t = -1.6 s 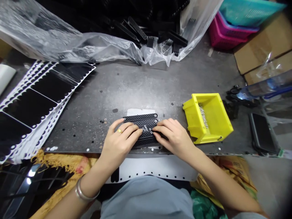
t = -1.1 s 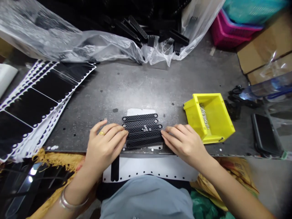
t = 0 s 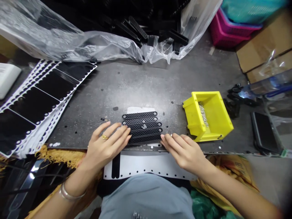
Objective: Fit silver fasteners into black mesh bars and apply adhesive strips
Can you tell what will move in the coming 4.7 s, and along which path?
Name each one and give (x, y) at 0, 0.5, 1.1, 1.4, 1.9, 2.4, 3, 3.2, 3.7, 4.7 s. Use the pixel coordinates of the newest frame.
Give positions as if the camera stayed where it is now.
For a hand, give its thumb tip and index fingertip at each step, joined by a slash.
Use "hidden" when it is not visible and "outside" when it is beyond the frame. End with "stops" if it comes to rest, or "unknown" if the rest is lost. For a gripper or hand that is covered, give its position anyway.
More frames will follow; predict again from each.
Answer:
left hand: (127, 135)/(134, 132) (127, 131)/(131, 130) (118, 142)/(126, 131) (120, 145)/(122, 124) (124, 145)/(127, 125) (142, 145)/(123, 113) (135, 137)/(122, 110) (135, 136)/(123, 109) (135, 137)/(123, 110) (139, 139)/(123, 109)
right hand: (167, 145)/(163, 137) (157, 137)/(155, 134) (128, 147)/(128, 141) (128, 148)/(131, 143) (130, 147)/(132, 146) (145, 128)/(144, 129) (130, 157)/(128, 141) (128, 159)/(128, 141) (130, 157)/(128, 143) (136, 146)/(133, 140)

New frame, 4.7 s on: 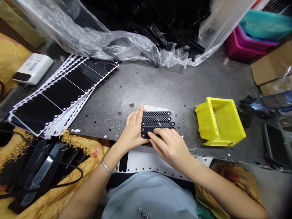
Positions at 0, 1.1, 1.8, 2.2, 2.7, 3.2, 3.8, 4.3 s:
white backing sheet: (155, 163) (155, 163) (162, 173) (172, 193) (163, 175) (152, 164) (153, 159) (157, 162)
black adhesive strip: (125, 162) (125, 162) (127, 175) (149, 193) (150, 180) (155, 135) (153, 136) (155, 135)
black adhesive strip: (122, 164) (122, 164) (125, 177) (146, 200) (144, 182) (130, 165) (133, 160) (135, 162)
left hand: (151, 135)/(143, 105) (202, 163)/(215, 143) (132, 164)/(126, 154) (147, 164)/(145, 165) (147, 150)/(144, 153) (136, 138)/(136, 135) (141, 135)/(140, 139) (141, 135)/(139, 140)
right hand: (151, 140)/(148, 134) (204, 124)/(189, 109) (171, 171)/(162, 164) (179, 181)/(176, 170) (162, 178)/(156, 174) (156, 140)/(148, 132) (158, 142)/(155, 136) (170, 135)/(166, 133)

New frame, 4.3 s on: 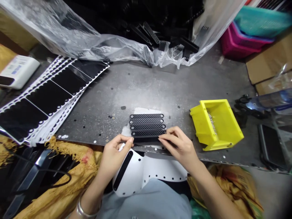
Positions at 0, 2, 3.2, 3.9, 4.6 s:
white backing sheet: (148, 169) (181, 180) stops
sheet of black adhesive strips: (57, 89) (128, 170) (127, 159) (141, 162) (141, 162)
black adhesive strip: hidden hidden hidden (154, 139) (146, 135)
right hand: (163, 139)/(158, 137) (201, 165)/(191, 159) (184, 159)/(184, 151) (166, 146)/(163, 135) (141, 140)/(137, 136)

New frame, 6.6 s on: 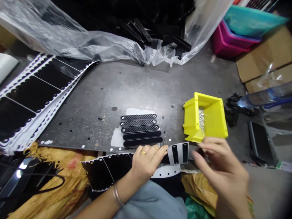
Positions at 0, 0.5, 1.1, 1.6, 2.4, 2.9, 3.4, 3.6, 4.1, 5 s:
sheet of black adhesive strips: (130, 166) (133, 166) (133, 166) (137, 171) (129, 167) (129, 165) (129, 165) (129, 165) (138, 167) (134, 167)
black adhesive strip: (195, 149) (137, 130) (140, 130) (138, 130) stops
black adhesive strip: hidden hidden hidden hidden (200, 164) (130, 125) (133, 124) (137, 124) stops
left hand: (163, 153)/(165, 147) (116, 131)/(120, 132) (121, 129)/(121, 135) (164, 162)/(167, 153) (157, 157)/(163, 153) (116, 124)/(120, 125) (120, 123)/(120, 128) (120, 123)/(119, 129) (143, 151)/(148, 144) (154, 158)/(157, 153)
right hand: (197, 156)/(201, 146) (131, 135)/(126, 133) (153, 128)/(149, 127) (182, 161)/(173, 157) (215, 143)/(211, 139) (127, 129)/(125, 127) (136, 127)/(134, 123) (152, 122)/(149, 121) (173, 154)/(168, 147) (192, 159)/(194, 146)

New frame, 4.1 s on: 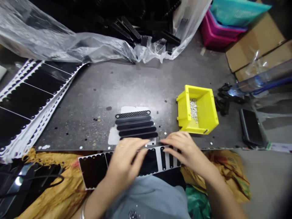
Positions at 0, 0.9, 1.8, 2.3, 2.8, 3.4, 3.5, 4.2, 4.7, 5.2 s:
stack of black mesh bars: (136, 125) (136, 125) (136, 125) (136, 125) (159, 129) (133, 123) stops
white backing sheet: (160, 166) (160, 166) hidden hidden hidden hidden hidden (143, 163) (145, 177) (186, 198)
sheet of black adhesive strips: (137, 163) (133, 164) (140, 165) (140, 165) (140, 165) (140, 165) (140, 165) (126, 186) (134, 197) outside
black adhesive strip: hidden (186, 152) (128, 116) (132, 115) hidden hidden hidden hidden hidden hidden
left hand: (139, 147)/(143, 140) (150, 153)/(153, 148) (115, 118)/(118, 120) (123, 121)/(119, 112) (155, 153)/(128, 109) (136, 150)/(109, 114) (126, 154)/(109, 125) (115, 159)/(110, 159) (110, 190)/(109, 192) (146, 191)/(141, 180)
right hand: (168, 147)/(163, 141) (182, 148)/(184, 136) (137, 116)/(133, 115) (158, 112)/(154, 110) unknown

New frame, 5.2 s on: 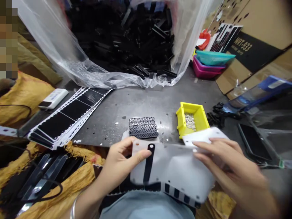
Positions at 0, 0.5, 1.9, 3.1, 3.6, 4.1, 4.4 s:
white backing sheet: (176, 167) (173, 159) (151, 154) (177, 155) hidden hidden hidden
sheet of black adhesive strips: (148, 188) (148, 188) (148, 188) (148, 188) (154, 164) (159, 175) (157, 157)
black adhesive strip: (149, 164) (136, 170) (142, 137) (144, 135) stops
left hand: (148, 153)/(145, 152) (136, 146)/(139, 152) (130, 138)/(127, 144) (120, 150)/(128, 154) (150, 168)/(151, 155) (147, 175)/(149, 176) (139, 166)/(142, 162)
right hand: (199, 156)/(193, 148) (153, 162)/(147, 159) (155, 135)/(151, 133) (154, 171)/(150, 164) unknown

